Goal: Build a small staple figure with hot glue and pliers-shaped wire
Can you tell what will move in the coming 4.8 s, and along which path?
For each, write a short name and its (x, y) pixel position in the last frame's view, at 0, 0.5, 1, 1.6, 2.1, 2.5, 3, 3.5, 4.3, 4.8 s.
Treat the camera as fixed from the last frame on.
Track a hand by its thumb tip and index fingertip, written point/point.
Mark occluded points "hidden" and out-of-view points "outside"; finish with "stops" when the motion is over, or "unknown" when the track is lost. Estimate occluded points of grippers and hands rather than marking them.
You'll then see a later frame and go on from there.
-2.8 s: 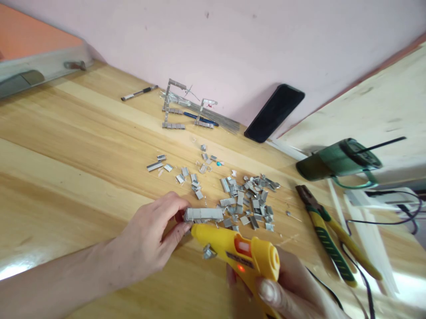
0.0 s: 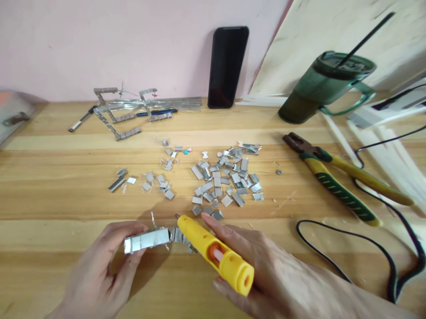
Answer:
yellow hot glue gun: (216, 254) (243, 243) (265, 234) stops
staple figure with twisted wire: (148, 240) (158, 239) (160, 238) (159, 236) (161, 238) (164, 238) (166, 236) stops
left hand: (139, 242)/(142, 228) (140, 241)/(148, 228) (142, 239)/(149, 228) (142, 236)/(149, 225) (141, 238)/(150, 227) (141, 238)/(150, 227) (142, 239)/(151, 229) (142, 237)/(152, 228) stops

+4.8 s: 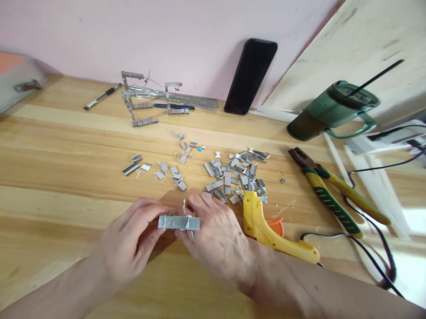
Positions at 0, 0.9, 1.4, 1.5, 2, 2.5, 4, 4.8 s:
left hand: (157, 220)/(169, 212) (157, 221)/(171, 215) (158, 221)/(171, 216) (158, 221)/(171, 217) (160, 223)/(169, 214) (160, 223)/(169, 215) (159, 223)/(166, 216) (172, 226)/(168, 219)
right hand: (183, 218)/(185, 224) (189, 222)/(188, 225) (185, 222)/(184, 224) (185, 226)/(184, 223) (196, 232)/(196, 230) (197, 232)/(196, 227) (169, 221)/(170, 223) (174, 219)/(172, 222)

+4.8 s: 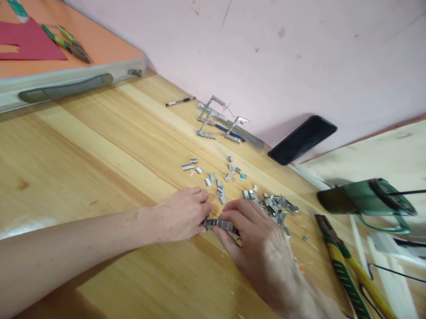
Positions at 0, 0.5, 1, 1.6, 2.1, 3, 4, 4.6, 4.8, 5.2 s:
yellow hot glue gun: (282, 275) (282, 275) (282, 275) (282, 275) (282, 275) (276, 270) (265, 295) (298, 303) (290, 300) (285, 299)
staple figure with twisted wire: (221, 225) (221, 224) (223, 225) (222, 227) (219, 224) (214, 216) (205, 203) (210, 216) (209, 216) (210, 213)
flat rectangular staple base: hidden hidden hidden (225, 237) (224, 237) (239, 258) stops
left hand: (205, 227)/(203, 219) (210, 225)/(204, 222) (209, 226)/(204, 222) (203, 222)/(203, 221) (205, 220)/(205, 215) (206, 218)/(203, 219) (207, 214)/(205, 218) (216, 228)/(216, 226) (214, 229)/(215, 227) (215, 230)/(217, 230)
right hand: (221, 222)/(220, 224) (220, 223)/(220, 224) (218, 224)/(218, 218) (261, 233)/(253, 227) (226, 243)/(228, 240) (298, 295)/(292, 262) outside/(283, 274) outside/(283, 312) outside/(279, 316) outside

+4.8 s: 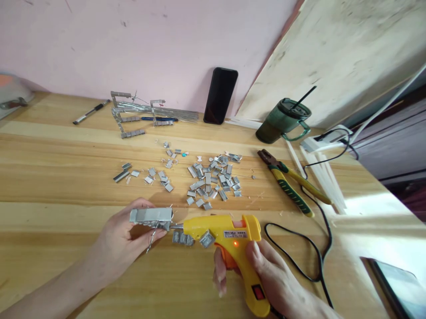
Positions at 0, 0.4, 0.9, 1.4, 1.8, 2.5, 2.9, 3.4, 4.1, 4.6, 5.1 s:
right hand: (251, 243)/(221, 266) (247, 245)/(225, 268) (244, 243)/(223, 272) stops

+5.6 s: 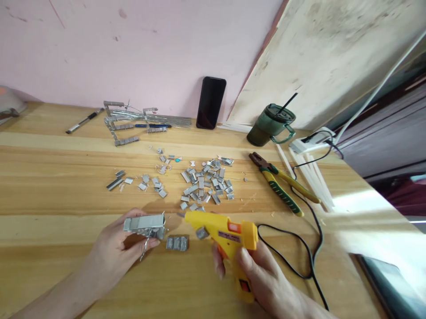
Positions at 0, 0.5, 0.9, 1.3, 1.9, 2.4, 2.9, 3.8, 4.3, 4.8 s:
yellow hot glue gun: (230, 241) (261, 208) (263, 211) stops
staple figure with twisted wire: (144, 223) (153, 217) (167, 233) (174, 236) (174, 237) (174, 237) (173, 239) (172, 238) stops
left hand: (154, 236)/(156, 236) (147, 227)/(150, 229) (153, 236)/(153, 240) (157, 238)/(154, 240) stops
right hand: (235, 248)/(215, 251) (263, 216)/(264, 188) (206, 251)/(202, 244) (180, 243)/(181, 240) (179, 242)/(180, 241) (179, 243)/(180, 240) (178, 241)/(178, 240) (186, 241)/(190, 244) (184, 240)/(185, 248) (184, 240)/(185, 247)

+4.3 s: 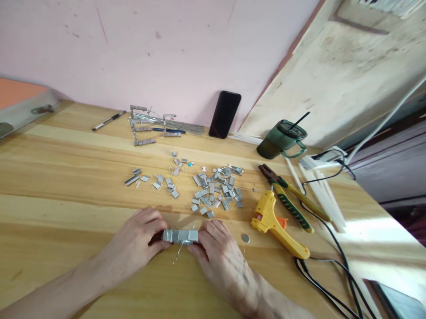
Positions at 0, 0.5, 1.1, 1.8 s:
staple figure with twisted wire: (180, 236) (180, 235) (178, 236) (177, 227)
flat rectangular staple base: (187, 243) (187, 243) (185, 244) (181, 237)
right hand: (193, 241)/(195, 249) (193, 241)/(194, 248) (192, 245)/(195, 244) (190, 243)/(192, 238)

